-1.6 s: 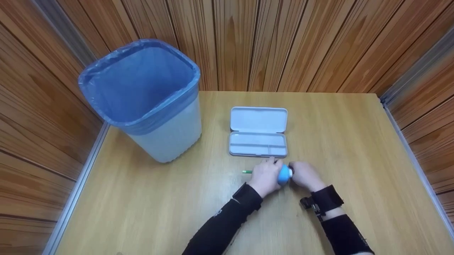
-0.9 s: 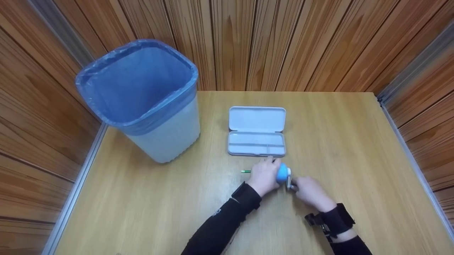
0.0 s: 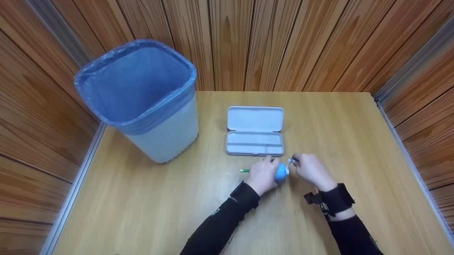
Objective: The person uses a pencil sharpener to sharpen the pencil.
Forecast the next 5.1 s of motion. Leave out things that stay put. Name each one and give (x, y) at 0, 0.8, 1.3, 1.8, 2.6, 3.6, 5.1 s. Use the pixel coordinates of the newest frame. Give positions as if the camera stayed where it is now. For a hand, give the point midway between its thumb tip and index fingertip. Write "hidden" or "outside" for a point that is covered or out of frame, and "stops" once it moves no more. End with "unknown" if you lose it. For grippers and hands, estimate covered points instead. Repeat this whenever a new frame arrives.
right hand: (296, 164) (291, 177) (294, 188) (298, 185) (295, 162) (292, 184) (298, 171)

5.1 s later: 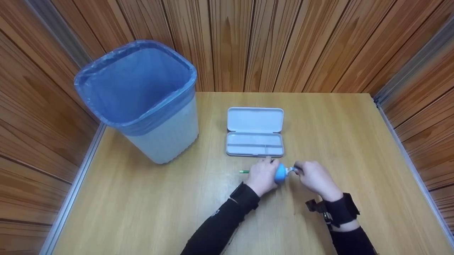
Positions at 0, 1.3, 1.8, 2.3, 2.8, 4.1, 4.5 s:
right hand: (298, 172) (292, 184) (296, 191) (298, 191) (298, 185) (290, 170) (292, 182)

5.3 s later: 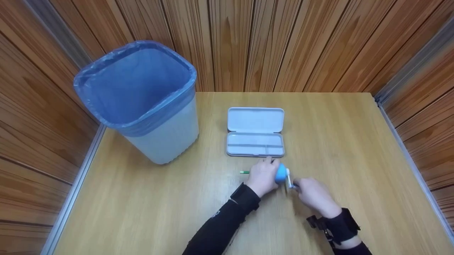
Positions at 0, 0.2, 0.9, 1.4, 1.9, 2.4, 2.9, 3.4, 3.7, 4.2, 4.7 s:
green pencil: (245, 172) (245, 172) (245, 172) (245, 172) (245, 172) (245, 172) (245, 172) (254, 173) stops
blue hand-crank pencil sharpener: (280, 173) (280, 173) (281, 174) (281, 174) (281, 173) (281, 173) (274, 174) (267, 175) stops
left hand: (281, 175) (281, 175) (281, 174) (281, 174) (281, 175) (285, 172) (259, 168) (248, 176) (246, 175) (243, 176) (242, 176)
right hand: (299, 190) (300, 184) (295, 161) (291, 169) (294, 182) (294, 180) (282, 165) (263, 173) stops

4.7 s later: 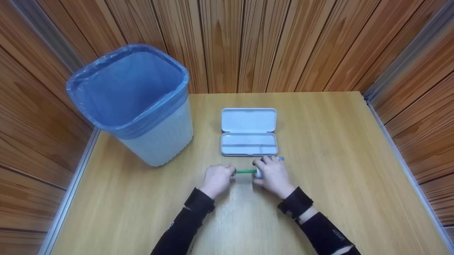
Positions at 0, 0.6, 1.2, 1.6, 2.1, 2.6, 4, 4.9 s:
green pencil: (243, 171) (223, 158) (236, 144) (246, 138) (247, 140) stops
clear plastic shavings drawer: hidden hidden hidden hidden hidden hidden (255, 177) (245, 174)
left hand: (236, 175) (216, 163) (225, 149) (236, 138) (238, 138) (235, 139) (261, 177) (245, 176)
right hand: (257, 171) (257, 172) (256, 172) (256, 172) (256, 172) (256, 172) (268, 172) (268, 173)

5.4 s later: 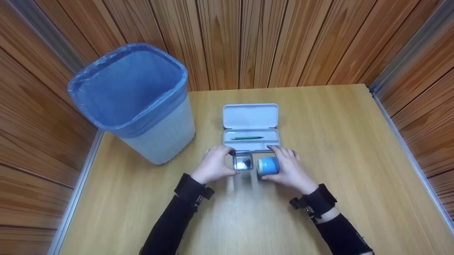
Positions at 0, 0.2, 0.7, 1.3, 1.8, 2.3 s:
clear plastic shavings drawer: (243, 161) (252, 160) (263, 160) (274, 158) stops
white trash bin with blue liner: (139, 106) (139, 106) (139, 106) (140, 106) (160, 105) (174, 105)
left hand: (241, 163) (249, 161) (237, 138) (160, 110) (161, 117) (170, 120)
right hand: (268, 163) (264, 161) (268, 161) (280, 161) stops

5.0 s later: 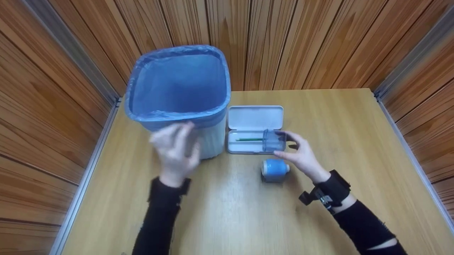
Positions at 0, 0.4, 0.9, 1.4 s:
clear plastic shavings drawer: hidden (264, 156) (250, 162) (254, 172)

